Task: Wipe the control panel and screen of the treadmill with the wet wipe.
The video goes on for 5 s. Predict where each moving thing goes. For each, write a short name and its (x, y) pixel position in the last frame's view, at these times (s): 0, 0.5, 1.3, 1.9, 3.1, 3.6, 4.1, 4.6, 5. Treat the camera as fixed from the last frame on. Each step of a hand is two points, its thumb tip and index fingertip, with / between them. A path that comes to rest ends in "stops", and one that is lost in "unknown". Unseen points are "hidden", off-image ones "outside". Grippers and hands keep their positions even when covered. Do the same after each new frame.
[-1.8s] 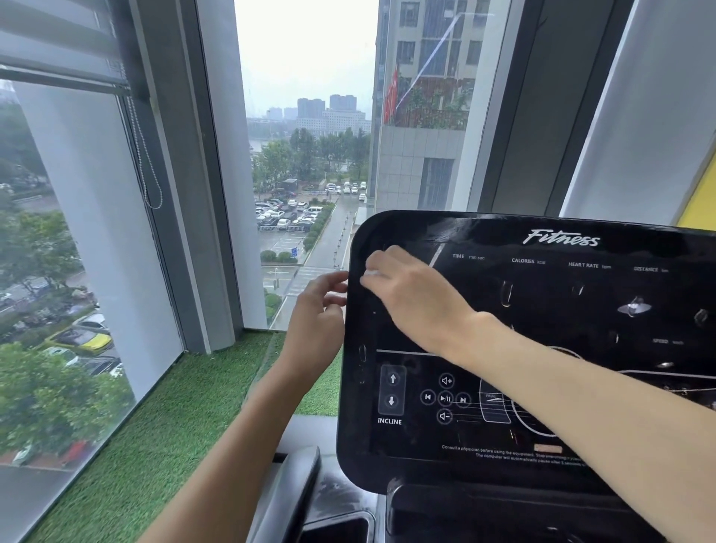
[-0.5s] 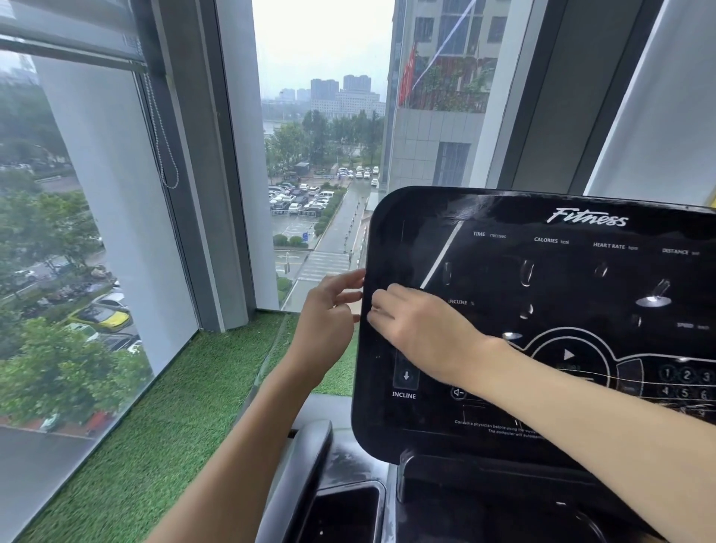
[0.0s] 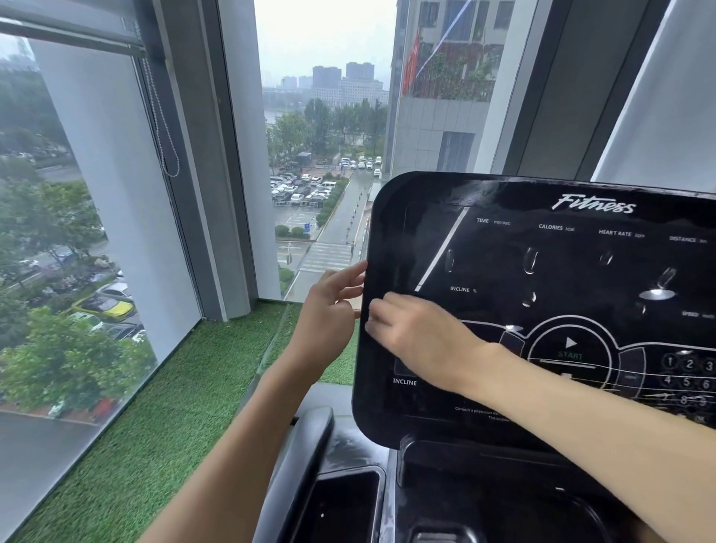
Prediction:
crumpled white wet wipe: hidden hidden (384, 286) hidden (398, 224) (469, 241) (429, 253) (462, 236) (442, 272)
left hand: (332, 315)/(364, 262) (333, 319)/(366, 264) (369, 278)/(374, 285) (343, 286)/(357, 279) (344, 272)/(362, 272) (369, 266)/(390, 240) (389, 279)/(408, 237) (393, 282)/(417, 247) (396, 282)/(416, 247)
right hand: (395, 328)/(387, 334) (386, 351)/(382, 360) (381, 286)/(370, 268) (377, 347)/(377, 357) (416, 229)/(400, 225) (476, 243)/(476, 232) (441, 264)/(430, 257) (476, 250)/(460, 239) (465, 273)/(451, 273)

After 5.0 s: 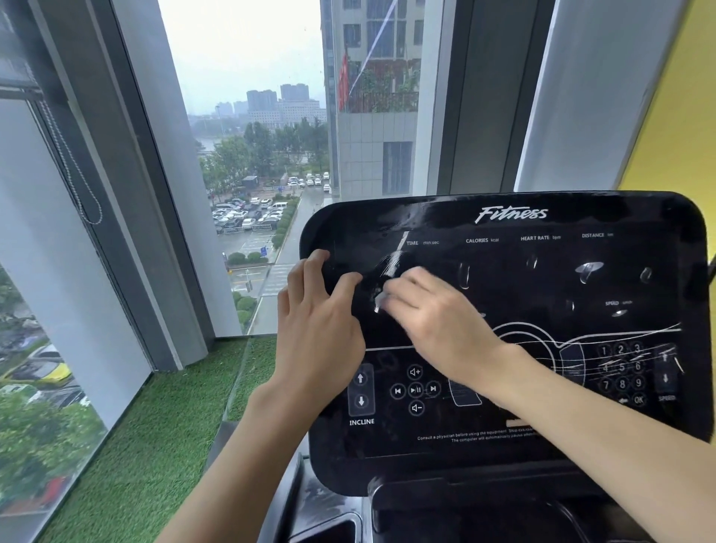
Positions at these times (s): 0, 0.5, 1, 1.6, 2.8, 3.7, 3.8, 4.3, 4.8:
crumpled white wet wipe: (381, 300) (378, 284) (471, 276) (416, 260) (467, 257) (479, 302) (471, 313) (476, 300) (489, 278)
left hand: (335, 319)/(352, 279) (342, 318)/(353, 278) (373, 323)/(392, 282) (358, 321)/(376, 252) (390, 337)/(416, 284) (396, 336)/(418, 280) (397, 335)/(419, 280) (377, 323)/(414, 269) (379, 328)/(407, 274)
right hand: (403, 299)/(391, 300) (399, 291)/(383, 286) (490, 285)/(474, 272) (430, 273)/(420, 269) (478, 271)/(469, 263) (502, 311)/(483, 303) (491, 321)/(472, 316) (499, 311)/(479, 304) (501, 285)/(489, 280)

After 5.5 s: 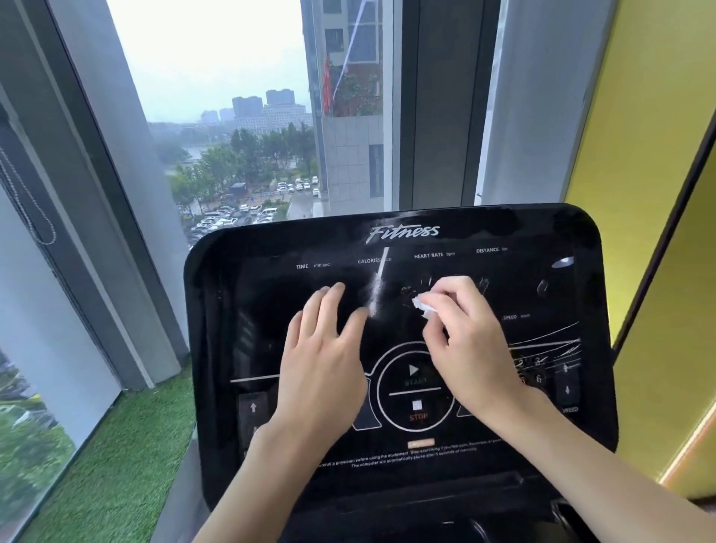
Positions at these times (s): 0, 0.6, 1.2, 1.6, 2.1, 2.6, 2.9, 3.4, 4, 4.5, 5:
crumpled white wet wipe: (424, 305) (412, 275) (435, 270) (429, 299) (464, 324) (475, 316) (487, 283) (475, 290) (514, 280) (560, 278) (546, 278)
left hand: (334, 368)/(355, 319) (342, 371)/(360, 311) (348, 369)/(361, 314) (388, 351)/(390, 310) (407, 360)/(414, 313) (411, 362)/(414, 315) (431, 346)/(425, 313) (444, 345)/(434, 315) (440, 356)/(454, 313) (440, 360)/(457, 315) (443, 361)/(458, 314)
right hand: (437, 314)/(423, 299) (433, 284)/(415, 277) (456, 282)/(439, 269) (448, 306)/(434, 301) (479, 325)/(468, 325) (489, 318)/(478, 324) (508, 291)/(496, 290) (496, 294)/(482, 297) (534, 288)/(516, 281) (565, 292)/(554, 278) (553, 289)/(541, 276)

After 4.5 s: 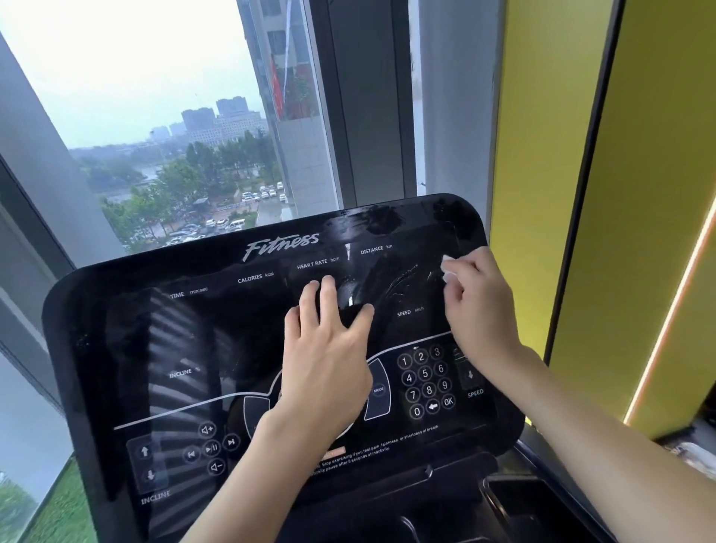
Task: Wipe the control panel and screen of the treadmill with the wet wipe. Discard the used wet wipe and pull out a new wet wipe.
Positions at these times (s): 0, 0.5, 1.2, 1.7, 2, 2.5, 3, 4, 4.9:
crumpled white wet wipe: (447, 266) (434, 269) (325, 296) (441, 285) (320, 314) (329, 307) (274, 312) (74, 339) hidden
left hand: (338, 367)/(354, 318) (340, 368)/(354, 317) (309, 349)/(317, 362) (302, 358)/(306, 369) (304, 358)/(305, 366) (250, 376)/(260, 373) (200, 408)/(213, 405) (36, 439)/(46, 389) unknown
right hand: (454, 280)/(442, 267) (440, 279)/(430, 267) (338, 305)/(332, 306) (441, 288)/(438, 270) (332, 331)/(322, 327) (336, 321)/(326, 301) (288, 323)/(276, 319) (108, 337)/(89, 346) unknown

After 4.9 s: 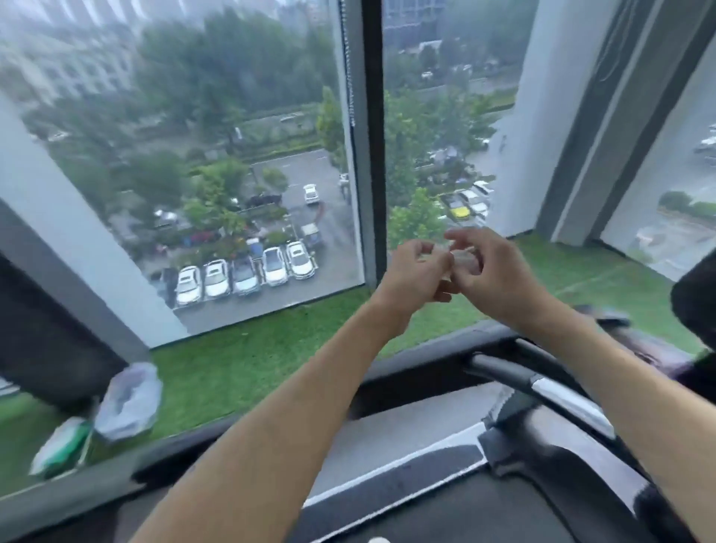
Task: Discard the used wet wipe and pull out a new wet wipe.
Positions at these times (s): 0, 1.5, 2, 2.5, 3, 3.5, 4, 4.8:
crumpled white wet wipe: (461, 261) outside (50, 415) hidden hidden hidden hidden hidden
left hand: (450, 259)/(447, 258) outside (47, 401)/(56, 402) (48, 429)/(58, 421) (66, 444)/(67, 432) (48, 436)/(59, 434) (41, 435)/(50, 433) (41, 437)/(56, 428)
right hand: (451, 262)/(443, 235) outside (54, 415)/(49, 412) (56, 451)/(56, 448) (68, 444)/(69, 437) (66, 439)/(73, 432) (63, 454)/(59, 449) (53, 432)/(49, 435)

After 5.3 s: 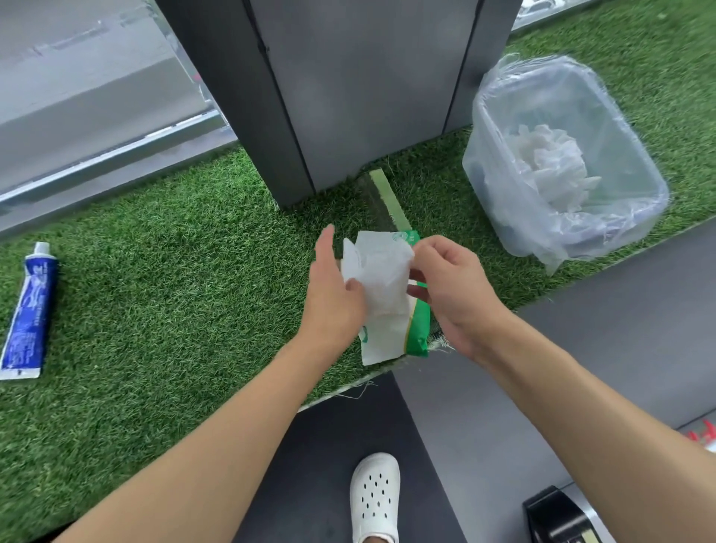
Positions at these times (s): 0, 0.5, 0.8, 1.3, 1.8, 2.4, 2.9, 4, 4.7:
white and green wet wipe pack: (392, 313) (392, 313) (392, 313) (388, 308) (391, 296) (383, 295) (386, 292) (394, 288) (466, 317)
white wet wipe sheet: (386, 270) (390, 277) (378, 263) (368, 262) (318, 265) (329, 330) (340, 328) (336, 370) (546, 216)
left hand: (350, 279)/(340, 228) (376, 259)/(375, 267) (345, 237)/(350, 244) (331, 234)/(339, 238) (297, 210)/(303, 215) (343, 287)/(332, 286) (354, 283)/(338, 284) (401, 302)/(395, 281) (574, 70)/(579, 107)
right hand: (407, 260)/(406, 266) (408, 263)/(409, 253) (416, 271)/(410, 278) (401, 267)/(424, 236) (427, 276)/(416, 262) (400, 305)/(386, 296) (399, 290)/(384, 272) (435, 288)/(411, 252) (568, 130)/(525, 161)

